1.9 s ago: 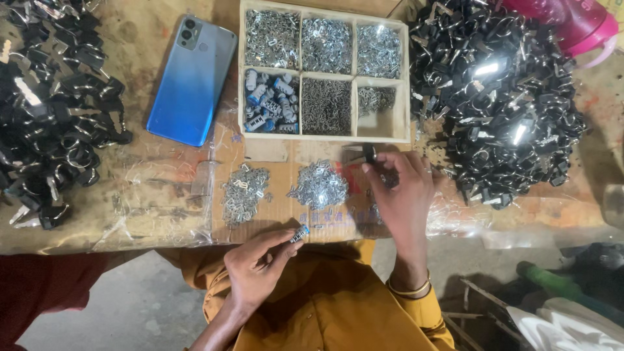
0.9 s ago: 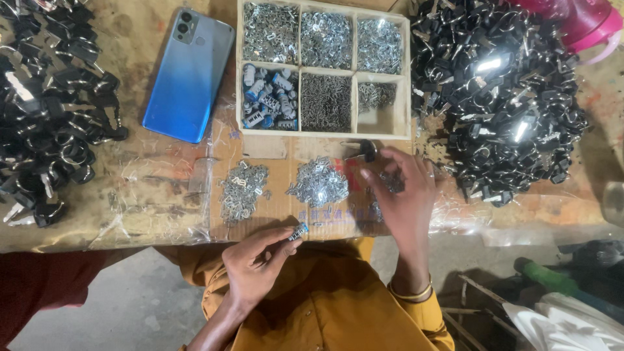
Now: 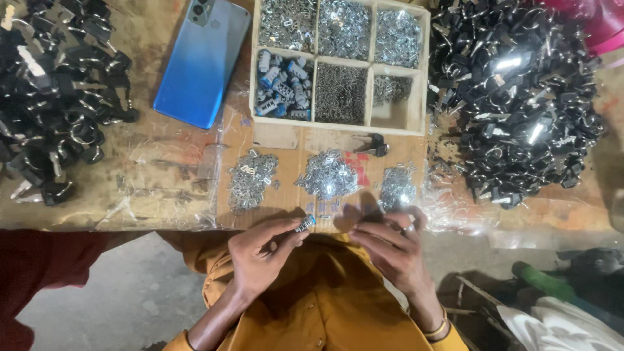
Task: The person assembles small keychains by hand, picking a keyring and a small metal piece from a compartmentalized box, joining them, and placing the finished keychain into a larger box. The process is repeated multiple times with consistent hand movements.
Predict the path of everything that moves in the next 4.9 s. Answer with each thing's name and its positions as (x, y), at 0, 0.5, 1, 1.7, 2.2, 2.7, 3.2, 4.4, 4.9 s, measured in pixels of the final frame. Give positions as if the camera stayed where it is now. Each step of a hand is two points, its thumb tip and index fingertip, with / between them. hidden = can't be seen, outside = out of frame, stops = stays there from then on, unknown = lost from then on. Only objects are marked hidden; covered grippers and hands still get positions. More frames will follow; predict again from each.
right hand: (355, 237)/(353, 232) (350, 239)/(364, 214) (314, 241)/(312, 230) (342, 226)/(343, 219) (336, 238)/(350, 220) (326, 249)/(330, 245) (331, 239)/(335, 232) (340, 239)/(359, 214) (326, 247)/(329, 244)

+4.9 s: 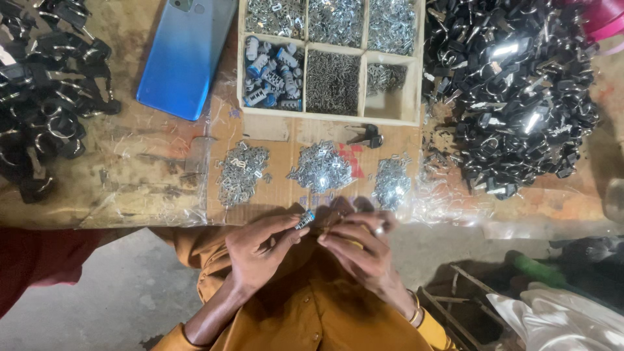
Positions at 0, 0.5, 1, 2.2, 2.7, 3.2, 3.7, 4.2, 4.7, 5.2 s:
silver lock cylinder with blue end: (305, 219) (299, 223) (300, 223) (275, 224) (262, 229) (214, 232) (246, 229) (252, 229) (275, 258) (275, 250)
black-headed keys on a ring: (369, 136) (369, 136) (369, 136) (369, 136) (369, 136) (369, 136) (369, 136) (369, 136) (369, 136) (396, 216)
left hand: (300, 230)/(295, 218) (290, 233)/(288, 223) (290, 235)/(289, 226) (271, 235)/(265, 224) (253, 245)/(249, 232) (210, 247)/(199, 234) (242, 242)/(235, 230) (245, 243)/(242, 235) (277, 265)/(272, 254) (268, 248)/(271, 242)
right hand: (319, 238)/(321, 234) (305, 237)/(317, 227) (304, 238)/(316, 227) (295, 242)/(295, 234) (268, 243)/(272, 228) (240, 248)/(240, 236) (266, 239)/(264, 233) (257, 245)/(263, 234) (312, 205)/(307, 190) (386, 224)/(397, 208)

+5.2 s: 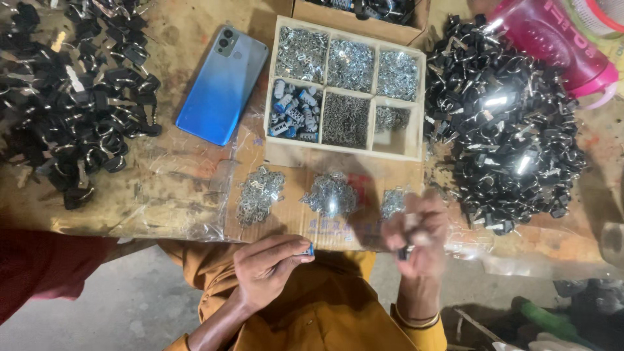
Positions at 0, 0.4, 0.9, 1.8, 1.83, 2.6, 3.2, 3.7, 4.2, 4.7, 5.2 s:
black-headed keys on a ring: (407, 244) (350, 242) (343, 245) hidden hidden hidden hidden hidden hidden hidden hidden
silver lock cylinder with blue end: hidden hidden hidden hidden hidden hidden hidden (359, 98) (348, 100) (342, 98) (339, 98)
black-headed keys on a ring: hidden hidden hidden hidden hidden hidden hidden hidden (451, 151) (462, 156) (380, 154)
left hand: (299, 250)/(304, 243) (304, 252)/(305, 243) (312, 256)/(311, 240) (314, 262)/(296, 266) (314, 263)/(296, 266) (295, 163)/(303, 144) (343, 110)/(345, 97) (370, 105)/(371, 91) (359, 107)/(361, 93) (351, 107)/(350, 94) (348, 108)/(348, 94)
right hand: (406, 230)/(416, 216) (342, 248)/(343, 235) (333, 252)/(332, 240) (437, 42)/(423, 34) (436, 54)/(425, 46) (443, 185)/(439, 171) (459, 183)/(460, 167) (462, 145)/(470, 143) (454, 158)/(459, 157) (455, 159)/(460, 168) (382, 175)/(380, 163)

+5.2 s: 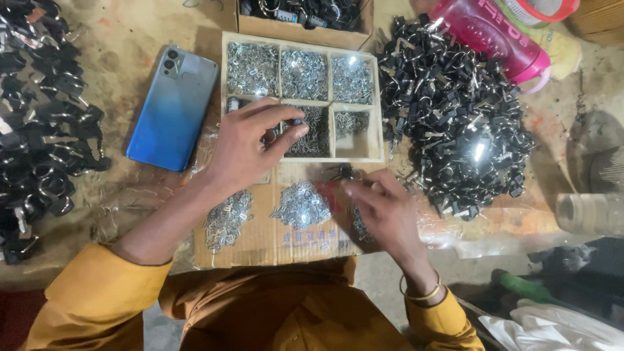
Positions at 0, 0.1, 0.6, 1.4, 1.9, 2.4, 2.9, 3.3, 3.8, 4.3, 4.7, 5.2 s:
silver lock cylinder with blue end: (292, 123) (289, 122) (291, 124) (290, 121) (287, 120) (290, 114) (295, 103) (293, 96) (293, 100) (284, 103) stops
left hand: (303, 132)/(300, 117) (301, 132)/(298, 117) (301, 132)/(300, 120) (299, 130)/(297, 117) (296, 129)/(295, 117) (293, 123)/(293, 108) (288, 116)/(291, 94) (288, 108)/(288, 84) (290, 112)/(288, 94) (285, 112)/(281, 97) (287, 114)/(285, 99) (280, 112)/(278, 95)
right hand: (350, 195)/(346, 182) (347, 204)/(335, 195) (352, 201)/(349, 190) (347, 195)/(334, 186) (357, 192)/(347, 185) (433, 134)/(433, 131) (309, 134)/(308, 124) (311, 101)/(318, 94) (307, 96)/(298, 91) (298, 104)/(295, 91) (298, 104)/(293, 98) (299, 119)/(303, 110)

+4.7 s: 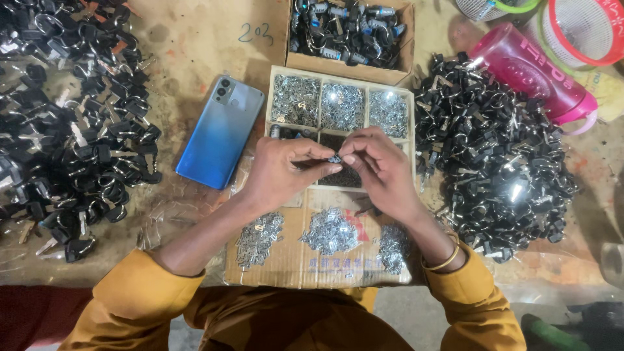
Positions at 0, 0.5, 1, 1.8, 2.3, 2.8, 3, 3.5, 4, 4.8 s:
right hand: (345, 159)/(342, 153) (343, 169)/(348, 161) (353, 156)/(352, 151) (339, 162)/(339, 155) (341, 170)/(340, 161) (354, 157)/(349, 144) (346, 171)/(351, 164) (356, 151)/(356, 143) (351, 158)/(345, 150) (351, 157)/(345, 142)

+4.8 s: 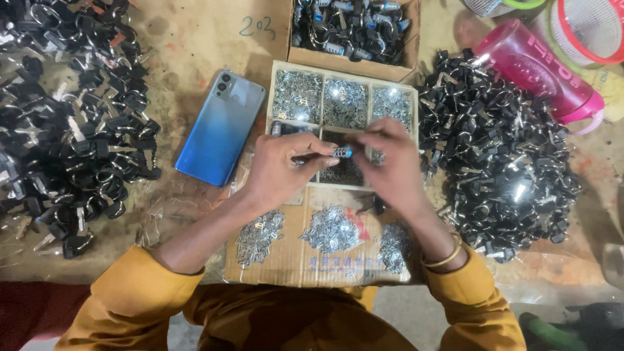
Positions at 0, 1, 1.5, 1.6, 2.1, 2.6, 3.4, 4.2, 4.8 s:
silver lock cylinder with blue end: (341, 152) (342, 149) (341, 150) (341, 150) (344, 147) (340, 149) (349, 219) (308, 298) (319, 298)
left hand: (331, 161)/(330, 151) (334, 159)/(335, 147) (332, 159)/(330, 150) (331, 159)/(329, 149) (336, 156)/(335, 147) (330, 157)/(330, 148) (333, 231)/(332, 219) (304, 306)/(301, 290) (317, 304)/(312, 291)
right hand: (354, 154)/(348, 138) (354, 153)/(351, 141) (357, 146)/(351, 137) (347, 163)/(352, 152) (359, 149)/(354, 137) (374, 151)/(356, 112) (383, 260)/(403, 262) (326, 312)/(338, 283) (337, 303)/(338, 294)

